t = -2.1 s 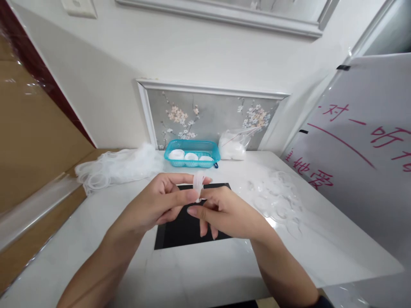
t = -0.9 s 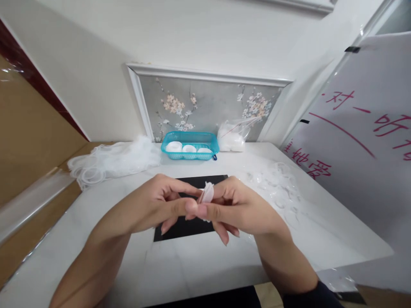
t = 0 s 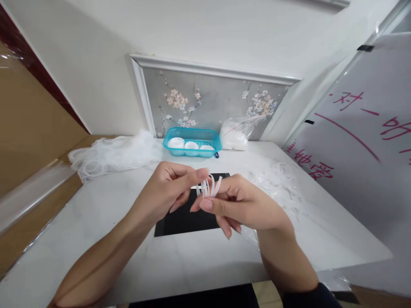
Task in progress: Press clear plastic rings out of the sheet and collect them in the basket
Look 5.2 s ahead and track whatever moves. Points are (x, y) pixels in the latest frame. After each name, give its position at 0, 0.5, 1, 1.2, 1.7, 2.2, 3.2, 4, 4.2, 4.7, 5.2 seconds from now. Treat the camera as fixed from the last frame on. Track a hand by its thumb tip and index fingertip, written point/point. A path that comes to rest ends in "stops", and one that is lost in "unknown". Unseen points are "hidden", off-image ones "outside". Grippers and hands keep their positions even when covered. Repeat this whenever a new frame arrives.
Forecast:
bunch of translucent plastic rings: (209, 187) (205, 185) (201, 182) (208, 179) (213, 191) (210, 201) (212, 198) (210, 198) (209, 196) stops
left hand: (208, 171)/(204, 192) (217, 183)/(212, 196) (204, 170)/(202, 190) (214, 191)/(210, 213) (221, 228)/(193, 245) (197, 223)/(209, 221) (209, 208)/(194, 224) (223, 212)/(208, 227) (220, 213)/(202, 227) (218, 206)/(207, 216) (217, 210)/(201, 222)
right hand: (199, 206)/(192, 216) (194, 205)/(191, 217) (195, 197)/(196, 203) (210, 194)/(191, 165) (198, 189)/(191, 164) (187, 237)/(181, 165) (188, 240)/(186, 160) (189, 229)/(183, 163) (194, 215)/(184, 165) (204, 206)/(188, 157) (201, 213)/(188, 155)

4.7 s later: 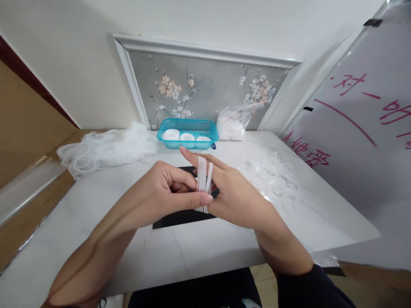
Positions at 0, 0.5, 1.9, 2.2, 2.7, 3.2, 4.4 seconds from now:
bunch of translucent plastic rings: (204, 184) (204, 186) (206, 188) (206, 182) (207, 178) (205, 186) (201, 207)
left hand: (212, 198)/(201, 209) (211, 202)/(194, 215) (211, 205)/(199, 216) (214, 203)/(213, 204) (209, 214)/(188, 222) (196, 221)/(187, 225) unknown
right hand: (199, 199)/(179, 148) (195, 206)/(179, 146) (187, 212)/(181, 141) (196, 196)/(179, 148) (199, 174)/(183, 149) (214, 160)/(186, 161) (169, 252)/(159, 169)

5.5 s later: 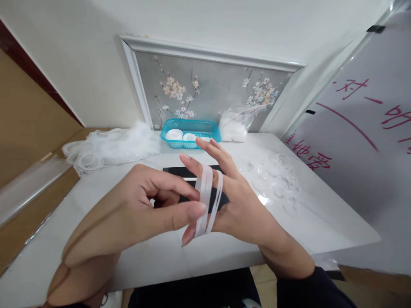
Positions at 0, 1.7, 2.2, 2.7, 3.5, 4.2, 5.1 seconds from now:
bunch of translucent plastic rings: (208, 200) (202, 142) hidden hidden hidden hidden hidden
white craft knife: (190, 179) (190, 179) (190, 179) (191, 186) (165, 193) (126, 113) (156, 173)
clear plastic sheet of rings: hidden hidden hidden (97, 143) (126, 181) (125, 182) (93, 200)
right hand: (178, 233)/(174, 161) (204, 144)/(203, 145) (196, 144)/(198, 145) (194, 189)/(198, 189) (153, 201)/(167, 193) (125, 115)/(127, 118) unknown

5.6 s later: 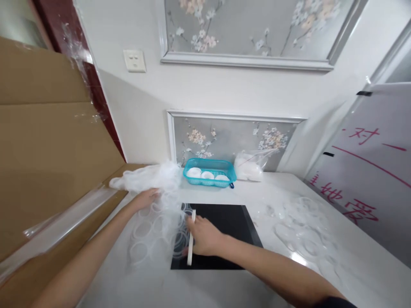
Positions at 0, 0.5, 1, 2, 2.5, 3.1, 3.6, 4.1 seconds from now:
white craft knife: (191, 237) (248, 232) (261, 228) (290, 155) (271, 219) (246, 186) (250, 222) (275, 250)
clear plastic sheet of rings: (164, 231) (206, 221) (223, 222) (224, 157) (216, 231) (213, 216) (214, 212) (214, 212)
left hand: (163, 192)/(160, 193) (159, 171)/(158, 169) (242, 273)/(235, 226) (201, 135)/(202, 139) (187, 203)/(185, 200) (183, 181)/(182, 182) (193, 244)/(192, 229) (164, 240)/(174, 244)
right hand: (185, 249)/(188, 226) (228, 221)/(239, 224) (246, 209)/(257, 220) (267, 155)/(285, 154) (260, 215)/(265, 217) (242, 186)/(245, 184) (243, 224)/(247, 219) (263, 244)/(273, 244)

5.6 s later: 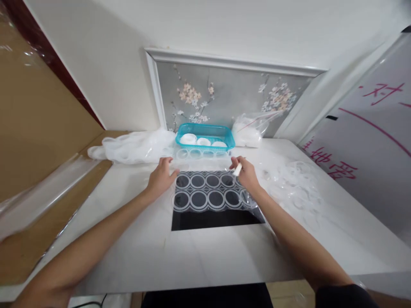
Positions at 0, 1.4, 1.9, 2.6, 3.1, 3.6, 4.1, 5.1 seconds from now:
white craft knife: (238, 169) (194, 216) (225, 197) (221, 219) (240, 199) (234, 220) (262, 197) (269, 176)
clear plastic sheet of rings: (207, 181) (211, 185) (211, 185) (211, 184) (211, 181) (212, 182) (213, 181) (215, 180)
left hand: (177, 171)/(173, 163) (178, 219)/(182, 217) (197, 242)/(194, 226) (203, 248)/(194, 229) (213, 235)/(205, 222) (226, 242)/(215, 222) (232, 240)/(223, 223) (245, 244)/(236, 212)
right hand: (230, 160)/(229, 166) (190, 194)/(185, 197) (206, 205)/(205, 210) (206, 211)/(201, 213) (223, 204)/(221, 206) (225, 201)/(220, 203) (242, 202)/(238, 204) (259, 180)/(251, 179)

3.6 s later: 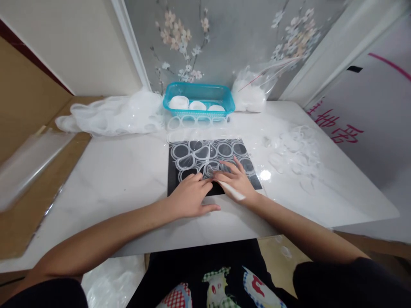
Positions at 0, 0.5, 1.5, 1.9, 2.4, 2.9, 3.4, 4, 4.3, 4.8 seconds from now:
white craft knife: (229, 188) (260, 165) (269, 142) (280, 164) (264, 171) (303, 145) (270, 163) (200, 162) (198, 173) (219, 160)
clear plastic sheet of rings: (205, 152) (207, 151) (210, 150) (208, 150) (208, 149) (209, 151) (206, 161) (203, 159) stops
left hand: (220, 209)/(209, 191) (227, 206)/(218, 191) (239, 209)/(231, 181) (246, 196)/(242, 180) (250, 200)/(246, 175) (231, 206)/(233, 192) (185, 206)/(171, 201) (168, 216)/(181, 186) (169, 219)/(182, 185) (174, 214)/(185, 182)
right hand: (220, 171)/(214, 173) (237, 171)/(233, 173) (258, 147)/(249, 147) (255, 167)/(249, 168) (251, 169)/(244, 171) (293, 142)/(290, 144) (259, 167)/(256, 174) (180, 174)/(179, 177) (181, 181)/(179, 184) (200, 166)/(198, 170)

